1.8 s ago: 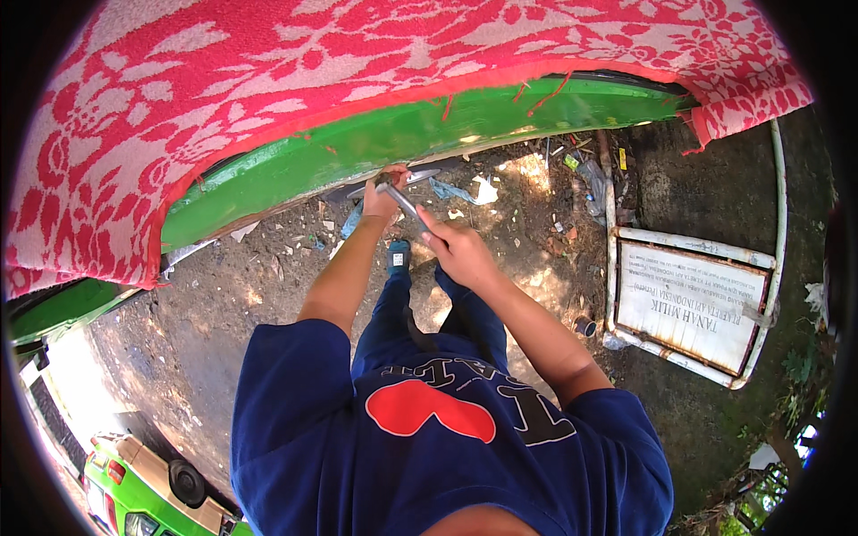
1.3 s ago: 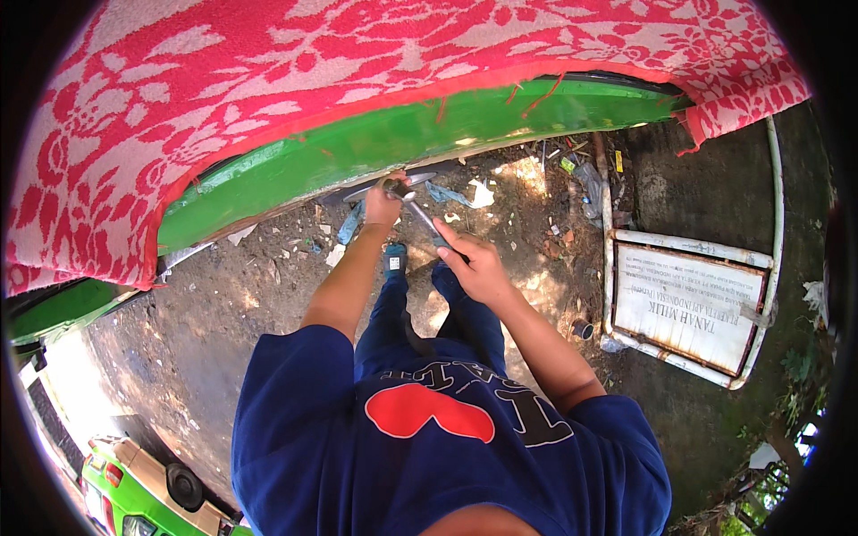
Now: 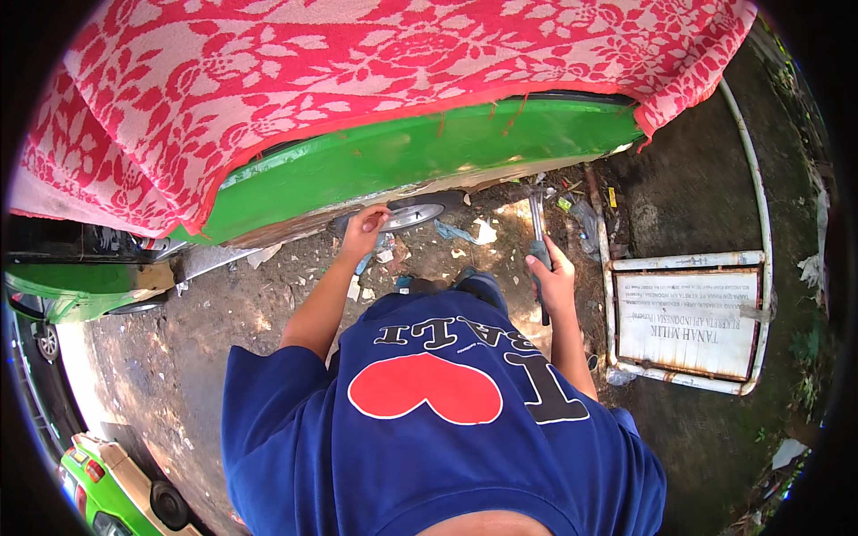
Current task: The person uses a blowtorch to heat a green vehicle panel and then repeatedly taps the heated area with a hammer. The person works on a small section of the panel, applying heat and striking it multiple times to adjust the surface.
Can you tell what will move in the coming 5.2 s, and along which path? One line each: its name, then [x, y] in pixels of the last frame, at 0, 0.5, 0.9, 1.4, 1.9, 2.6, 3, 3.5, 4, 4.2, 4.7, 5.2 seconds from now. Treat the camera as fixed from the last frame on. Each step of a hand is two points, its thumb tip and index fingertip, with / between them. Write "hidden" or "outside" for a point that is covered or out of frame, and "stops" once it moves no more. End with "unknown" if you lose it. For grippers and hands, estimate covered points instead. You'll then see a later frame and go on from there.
metal hammer with dark grip: [540, 244] [513, 226] [492, 217] [520, 250] [513, 272] [498, 256] [459, 227] [445, 213] [462, 230] [478, 237] [488, 254] [491, 254]
red-handled screwdriver: [371, 222] [340, 234] [361, 229] [410, 222] [403, 226] [408, 213] [405, 202] [407, 204] [411, 219] [419, 249] [422, 231] [420, 211]
left hand: [387, 217]/[387, 211] [360, 225]/[360, 219] [374, 223]/[376, 217] [407, 228]/[417, 218] [405, 228]/[412, 215] [411, 218]/[416, 207] [411, 202]/[412, 195] [411, 204]/[409, 200] [413, 221]/[418, 207] [418, 249]/[422, 239] [422, 232]/[433, 218] [429, 211]/[429, 200]
right hand: [529, 259]/[539, 237] [513, 247]/[519, 225] [493, 236]/[497, 216] [517, 266]/[524, 250] [509, 287]/[515, 272] [498, 272]/[501, 256] [462, 242]/[466, 224] [446, 225]/[443, 204] [462, 243]/[463, 223] [479, 251]/[481, 232] [490, 270]/[493, 253] [492, 271]/[496, 253]

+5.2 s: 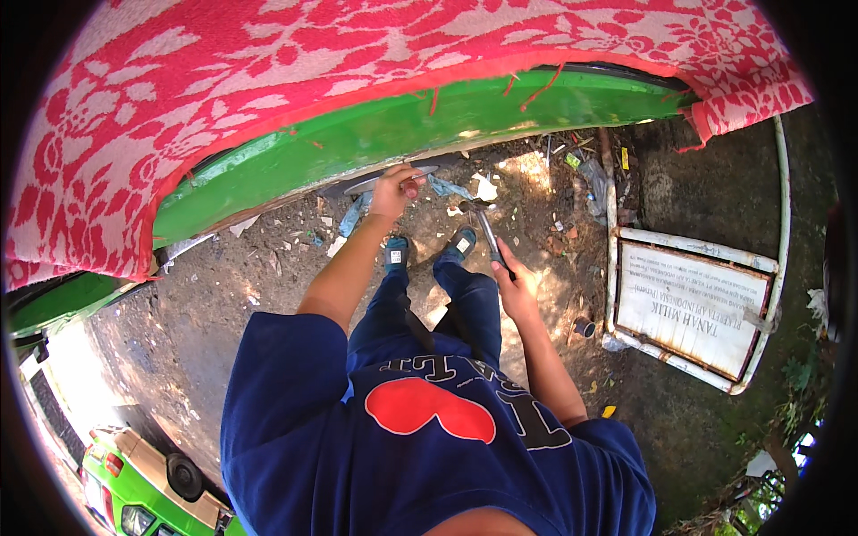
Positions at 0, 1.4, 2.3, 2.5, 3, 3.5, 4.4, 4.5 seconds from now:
metal hammer with dark grip: [492, 245] [482, 242] [474, 233] [473, 235] [476, 238] [448, 216] [441, 197] [436, 207]
red-handled screwdriver: [408, 185] [386, 184] [383, 179] [375, 190] [385, 177] [399, 169] stops
left hand: [419, 185]/[419, 172] [392, 183]/[397, 173] [392, 180]/[394, 171] [383, 188]/[389, 175] [395, 176]/[398, 169] [405, 170]/[406, 159] stops
right hand: [493, 267]/[498, 243] [484, 260]/[488, 236] [475, 250]/[479, 225] [474, 251]/[478, 229] [478, 257]/[481, 234] [453, 236]/[453, 209] [445, 222]/[444, 197] [447, 228]/[446, 203]

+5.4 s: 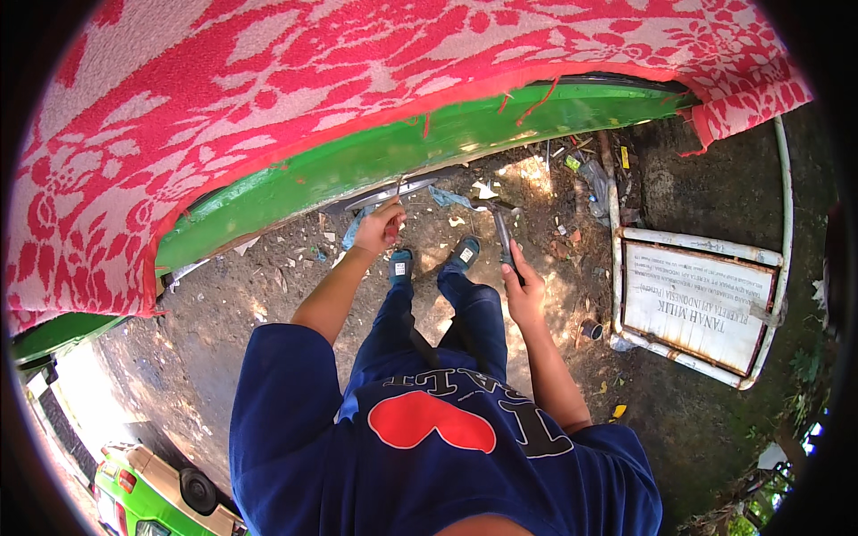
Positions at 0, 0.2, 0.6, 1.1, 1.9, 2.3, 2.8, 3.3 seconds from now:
metal hammer with dark grip: [505, 247] [506, 251] [500, 250] [469, 220] [481, 230] [465, 220] [492, 213] [514, 228]
red-handled screwdriver: [394, 217] [403, 211] [415, 204] [433, 185] [425, 182] [419, 177] [421, 192] [389, 225]
left hand: [394, 226]/[402, 212] [399, 218]/[411, 200] [414, 207]/[418, 196] [424, 187]/[428, 178] [417, 183]/[423, 173] [415, 180]/[419, 171] [416, 194]/[420, 184] [402, 220]/[400, 209]
right hand: [503, 267]/[510, 243] [505, 271]/[511, 249] [501, 269]/[508, 243] [471, 237]/[477, 213] [468, 251]/[476, 226] [476, 238]/[486, 213] [488, 234]/[499, 208] [509, 249]/[520, 224]

